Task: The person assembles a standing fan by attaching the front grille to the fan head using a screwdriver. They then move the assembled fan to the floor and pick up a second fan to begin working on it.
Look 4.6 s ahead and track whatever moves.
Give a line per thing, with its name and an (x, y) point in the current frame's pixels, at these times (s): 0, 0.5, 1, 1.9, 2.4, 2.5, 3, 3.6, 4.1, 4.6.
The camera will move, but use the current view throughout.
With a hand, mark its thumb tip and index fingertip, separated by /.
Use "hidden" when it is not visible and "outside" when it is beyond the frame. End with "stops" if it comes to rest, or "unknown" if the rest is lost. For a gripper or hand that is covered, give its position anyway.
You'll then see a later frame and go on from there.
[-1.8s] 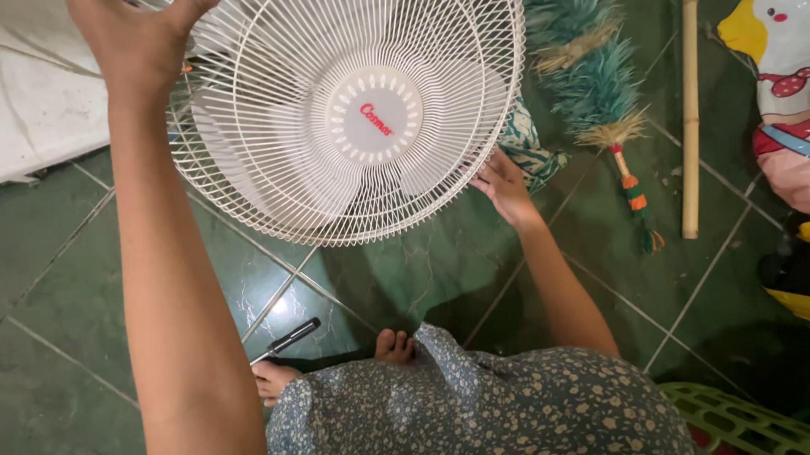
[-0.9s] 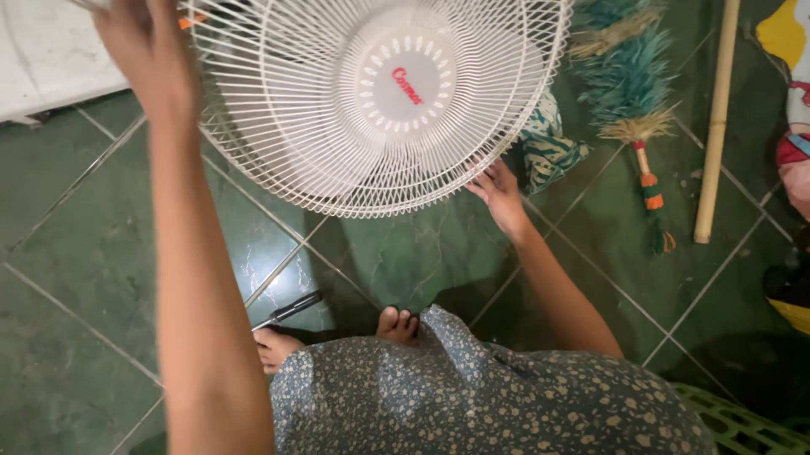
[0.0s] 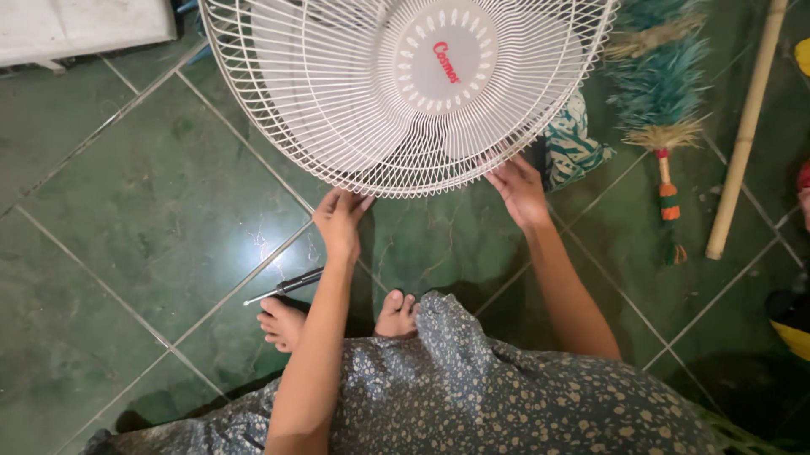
white standing fan with wire grille: (420, 58) (426, 37) (432, 22) outside outside outside outside outside outside outside
left hand: (346, 189)/(353, 185) (338, 178)/(346, 173) (335, 131)/(347, 134) (352, 158)/(339, 150) (349, 150)/(352, 143) (351, 149)/(357, 141) (368, 141)/(370, 139) (328, 135)/(331, 130) (248, 73)/(252, 80) (236, 79)/(252, 88)
right hand: (502, 166)/(498, 147) (513, 155)/(513, 135) (538, 129)/(536, 105) (529, 137)/(532, 109) (539, 115)/(532, 92) (538, 115)/(531, 91) (536, 117)/(532, 95) (532, 122)/(530, 102) (525, 127)/(526, 109) (521, 131)/(522, 111)

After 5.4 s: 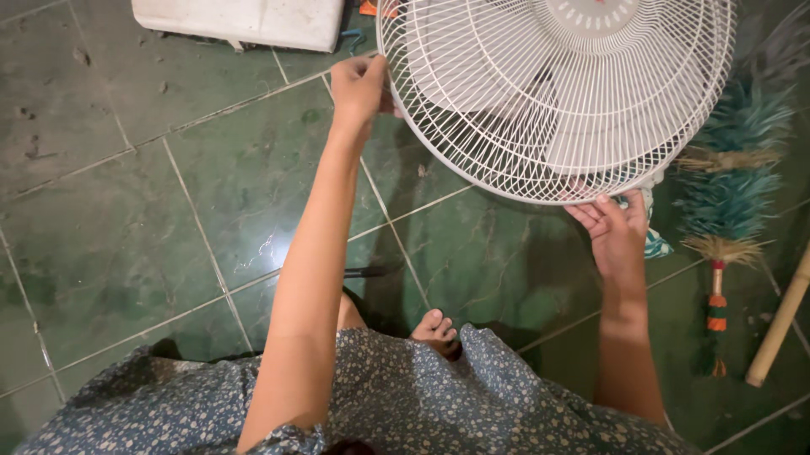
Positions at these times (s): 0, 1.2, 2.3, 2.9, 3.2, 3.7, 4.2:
white standing fan with wire grille: (563, 43) (586, 28) (565, 35) (576, 34) (582, 31) (581, 30) (575, 31)
left hand: (382, 56)/(392, 79) (395, 24)/(397, 47) (366, 58)/(375, 53) (362, 56)/(370, 52) (365, 39)/(369, 25) outside outside
right hand: (602, 197)/(610, 181) (607, 205)/(617, 183) (578, 208)/(592, 191) (572, 215)/(596, 194) stops

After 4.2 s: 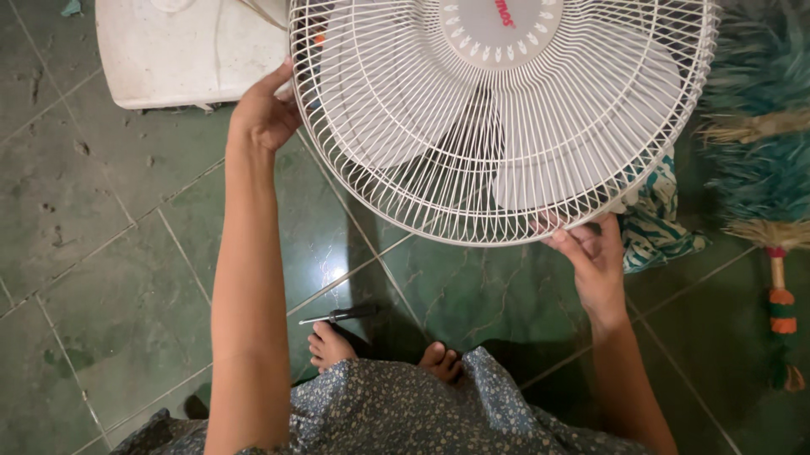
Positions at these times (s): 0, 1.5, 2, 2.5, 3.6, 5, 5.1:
white standing fan with wire grille: (502, 53) (487, 46) (485, 43) (465, 77) (469, 95) (482, 107) (486, 107)
left hand: (286, 56)/(300, 64) (394, 211)/(401, 211) (480, 239)/(486, 242) (456, 264)/(427, 247) (470, 268)/(428, 248) (409, 262)/(411, 253) (405, 259)/(412, 250)
right hand: (561, 235)/(578, 205) (559, 221)/(579, 203) (578, 231)/(578, 206) (600, 220)/(609, 202) (573, 250)/(600, 204) (647, 196)/(636, 183) (656, 181)/(645, 176)

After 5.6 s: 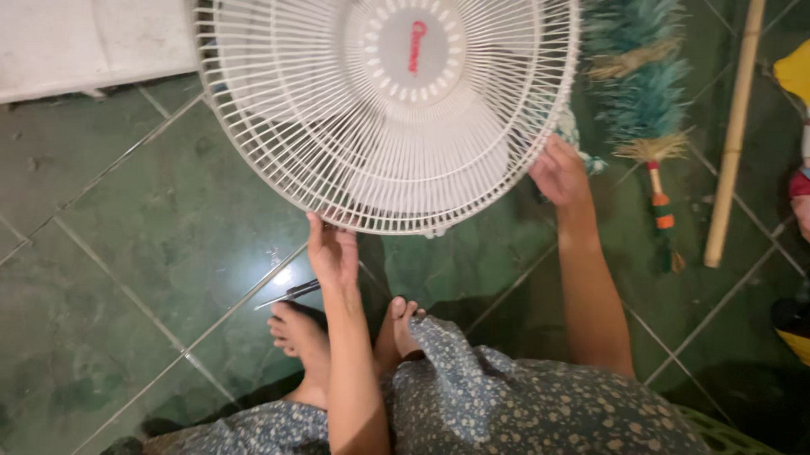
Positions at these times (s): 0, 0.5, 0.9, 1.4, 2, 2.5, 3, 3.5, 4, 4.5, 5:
white standing fan with wire grille: (397, 58) (424, 44) (420, 46) (424, 35) (412, 25) (374, 68) (358, 88) (352, 87) (385, 77) (388, 75) (394, 80)
left hand: (312, 217)/(323, 199) (287, 188)/(297, 183) (244, 154)/(257, 148) (234, 141)/(247, 138) (215, 119)/(244, 112) (248, 183)/(253, 176) (245, 200)/(250, 191) (199, 173)/(221, 171) (207, 104)/(226, 99) (211, 92)/(233, 86) (193, 74)/(210, 64)
right hand: (551, 138)/(544, 134) (557, 138)/(549, 136) (559, 143)/(546, 135) (558, 142)/(544, 132) (560, 143)/(545, 135) (532, 155)/(527, 148) (518, 150)/(522, 138) (517, 146)/(522, 140) (547, 156)/(550, 153) (546, 159)/(545, 146) (558, 150)/(558, 145)

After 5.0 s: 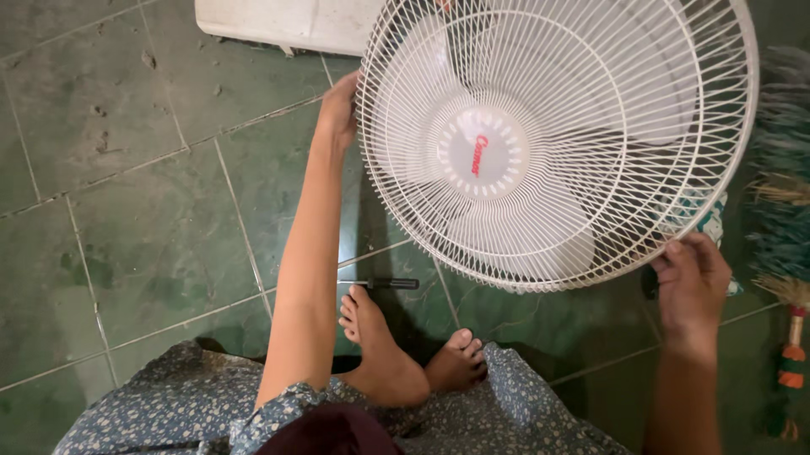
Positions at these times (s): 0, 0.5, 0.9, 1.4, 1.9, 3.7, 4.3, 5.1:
white standing fan with wire grille: (532, 129) (533, 131) (532, 130) (547, 128) (579, 130) (551, 104) (554, 100) (563, 121)
left hand: (358, 75)/(373, 69) (362, 49)/(372, 44) (353, 61)/(365, 56) (355, 60)/(362, 60) (404, 73)/(411, 81) (417, 24)/(407, 40) outside outside
right hand: (675, 244)/(677, 239) (685, 242)/(686, 237) (699, 227)/(698, 221) (726, 206)/(719, 206) (757, 138)/(795, 95) unknown

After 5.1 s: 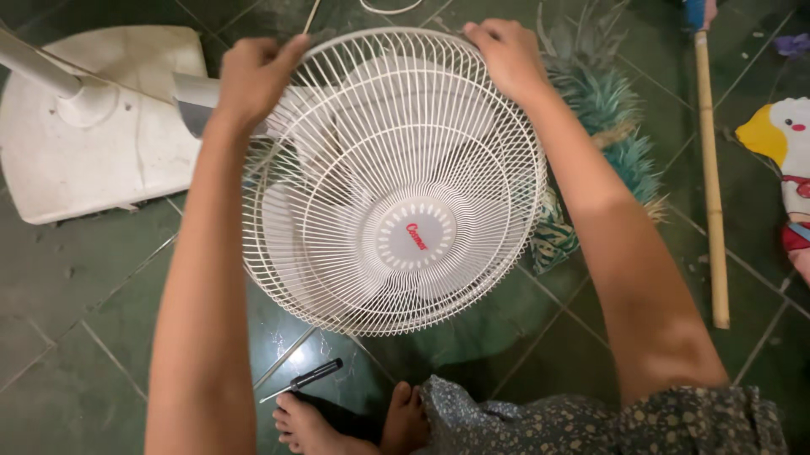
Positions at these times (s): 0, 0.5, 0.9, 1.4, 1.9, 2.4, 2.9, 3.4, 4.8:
white standing fan with wire grille: (399, 190) (393, 205) (384, 216) (363, 231) (397, 222) (415, 212) (411, 207) (394, 217) (398, 229)
black-handled screwdriver: (305, 378) (305, 378) (305, 378) (305, 378) (305, 378) (305, 378) (305, 378) (305, 378) (410, 349)
left hand: (302, 42)/(283, 71) (383, 47)/(336, 60) (227, 155)/(216, 172) (201, 294)/(233, 279) (270, 329)/(299, 311) (365, 364)/(368, 355) (410, 366)/(423, 365) (440, 348)/(437, 338) (430, 346)/(428, 347)
right hand: (470, 26)/(480, 43) (503, 64)/(507, 107) (545, 157)/(530, 167) (540, 212)/(513, 205) (531, 275)/(515, 257) (551, 260)/(522, 248) (552, 283)/(514, 274) (505, 300)/(467, 310) (471, 356)/(451, 338)

